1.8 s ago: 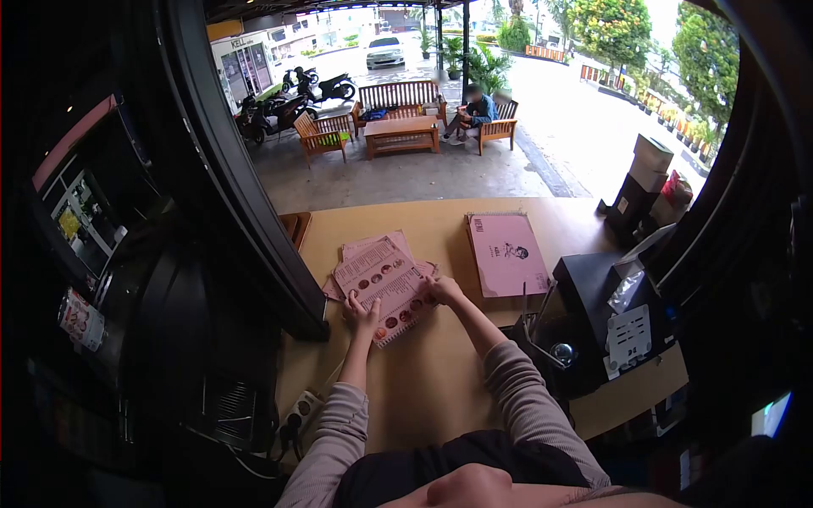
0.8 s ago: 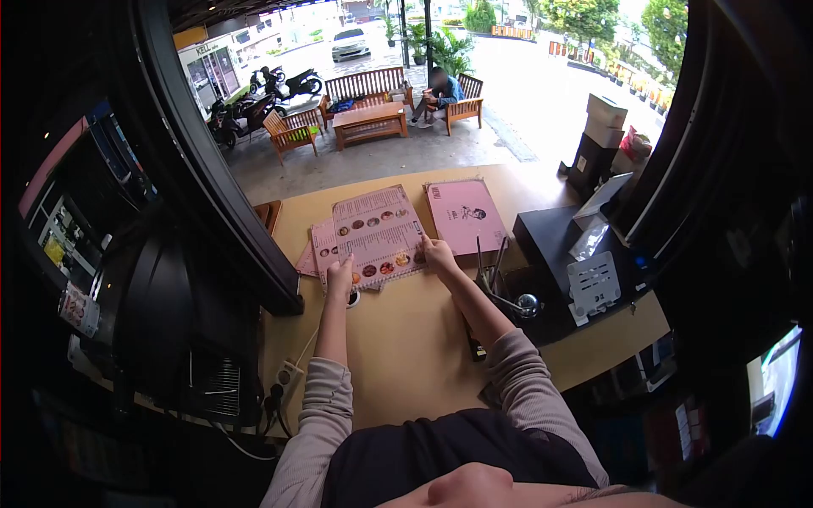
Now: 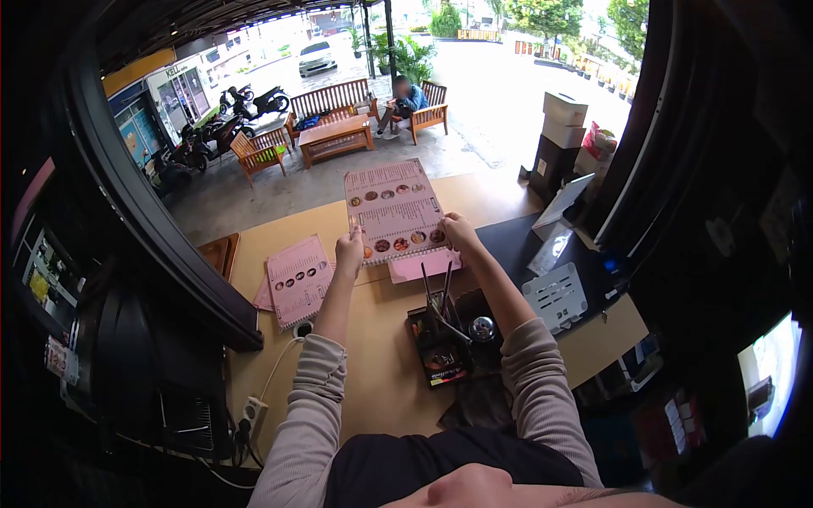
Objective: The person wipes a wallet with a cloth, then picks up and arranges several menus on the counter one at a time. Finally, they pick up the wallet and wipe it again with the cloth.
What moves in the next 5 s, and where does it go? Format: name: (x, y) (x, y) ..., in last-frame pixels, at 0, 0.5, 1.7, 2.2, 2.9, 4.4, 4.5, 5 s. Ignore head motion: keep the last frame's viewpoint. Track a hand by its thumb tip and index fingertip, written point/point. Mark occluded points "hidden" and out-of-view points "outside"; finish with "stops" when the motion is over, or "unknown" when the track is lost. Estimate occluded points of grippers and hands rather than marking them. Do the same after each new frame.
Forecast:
pink spiral-bound menu with two rows of food photos: (394, 210) (409, 227) (417, 241) (416, 238) (417, 240) (422, 234) stops
left hand: (358, 224)/(365, 235) (379, 232)/(384, 240) (396, 256)/(386, 257) (395, 252)/(383, 249) (395, 253)/(382, 247) (291, 294)/(286, 290) (286, 301)/(281, 297) (284, 303)/(273, 303)
right hand: (442, 216)/(438, 221) (453, 236)/(455, 232) (455, 254)/(464, 252) (453, 252)/(463, 246) (449, 256)/(454, 250) (322, 282)/(326, 277) (322, 287)/(326, 281) (331, 286)/(337, 278)

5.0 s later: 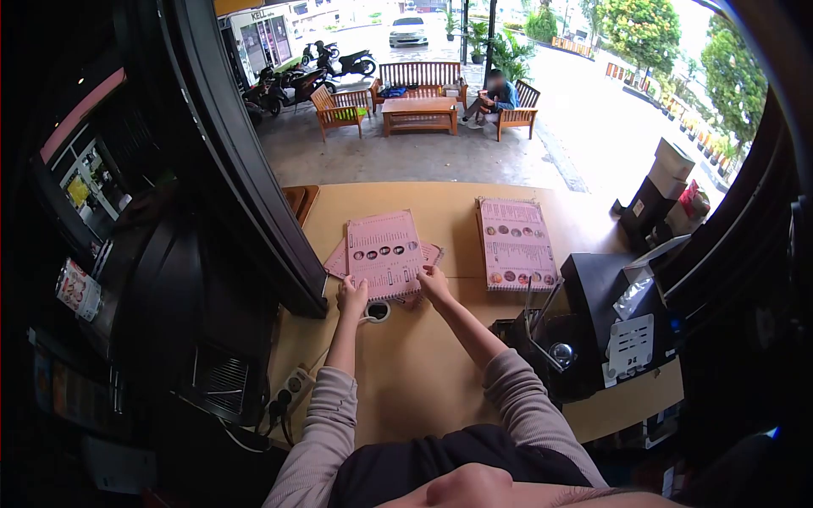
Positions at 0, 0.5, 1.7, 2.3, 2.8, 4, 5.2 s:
pink spiral-bound menu with one row of photos: (384, 255) (386, 261) (426, 240) (487, 228) (518, 218) (517, 243) (518, 242)
left hand: (364, 277)/(349, 273) (359, 278)/(349, 283) (384, 255)/(379, 261) (443, 238)/(436, 243) (478, 227)/(473, 233) (491, 254)/(482, 252) (493, 255)/(491, 256)
right hand: (420, 271)/(426, 264) (428, 268)/(427, 272) (473, 265)/(468, 269) (535, 258)/(533, 257) (563, 250)/(559, 244) (552, 270)/(551, 266) (549, 260)/(554, 261)

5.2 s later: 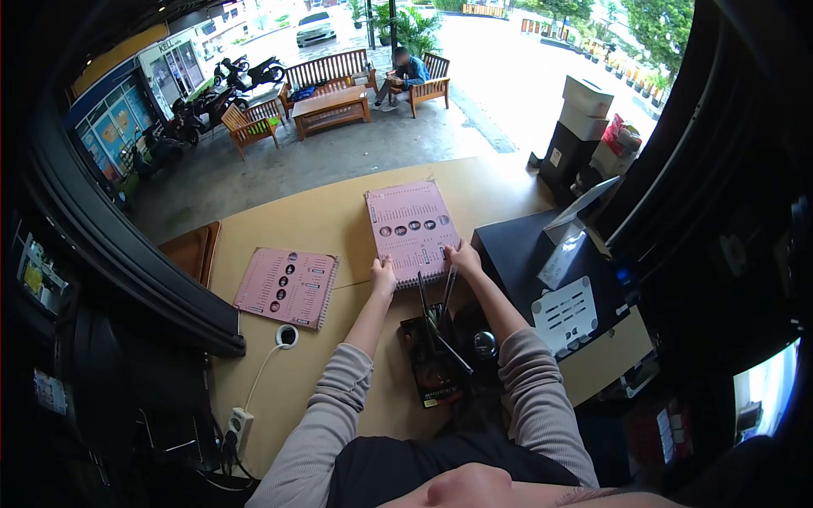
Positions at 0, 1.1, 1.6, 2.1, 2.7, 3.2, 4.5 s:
pink spiral-bound menu with one row of photos: (286, 286) (286, 286) (283, 286) (282, 282) (297, 290) (305, 259) (417, 228)
left hand: (388, 252)/(387, 252) (299, 274)/(285, 270) (275, 301)/(262, 306) (276, 303)/(266, 307) (278, 309)/(281, 302) (279, 286)/(278, 278) (381, 239)/(376, 243)
right hand: (448, 244)/(457, 242) (345, 253)/(352, 236) (317, 271)/(323, 259) (315, 274)/(322, 247) (333, 266)/(346, 269) (355, 248)/(367, 254) (461, 238)/(466, 246)

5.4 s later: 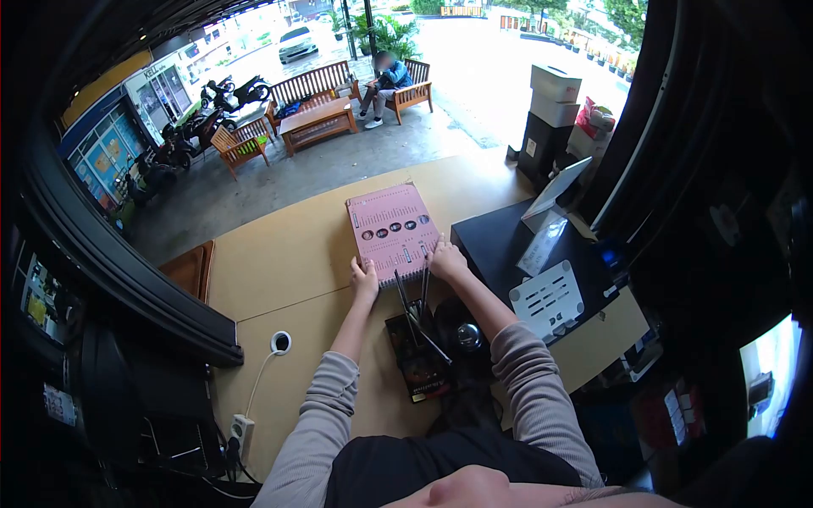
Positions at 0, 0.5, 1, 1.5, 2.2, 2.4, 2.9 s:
dark gray cloth: (467, 408) (467, 408) (467, 408) (467, 408) (463, 402) (459, 386) (444, 395)
left hand: (370, 257)/(353, 254) (374, 260)/(357, 259) (372, 259)/(358, 258) (363, 277)/(340, 265) (477, 447)/(469, 417) (466, 452)/(475, 430) (431, 490)/(436, 481)
right hand: (431, 248)/(444, 234) (431, 248)/(446, 232) (430, 248)/(445, 231) (440, 233)/(455, 213) (495, 404)/(485, 390) (491, 435)/(484, 422) (455, 485)/(445, 478)

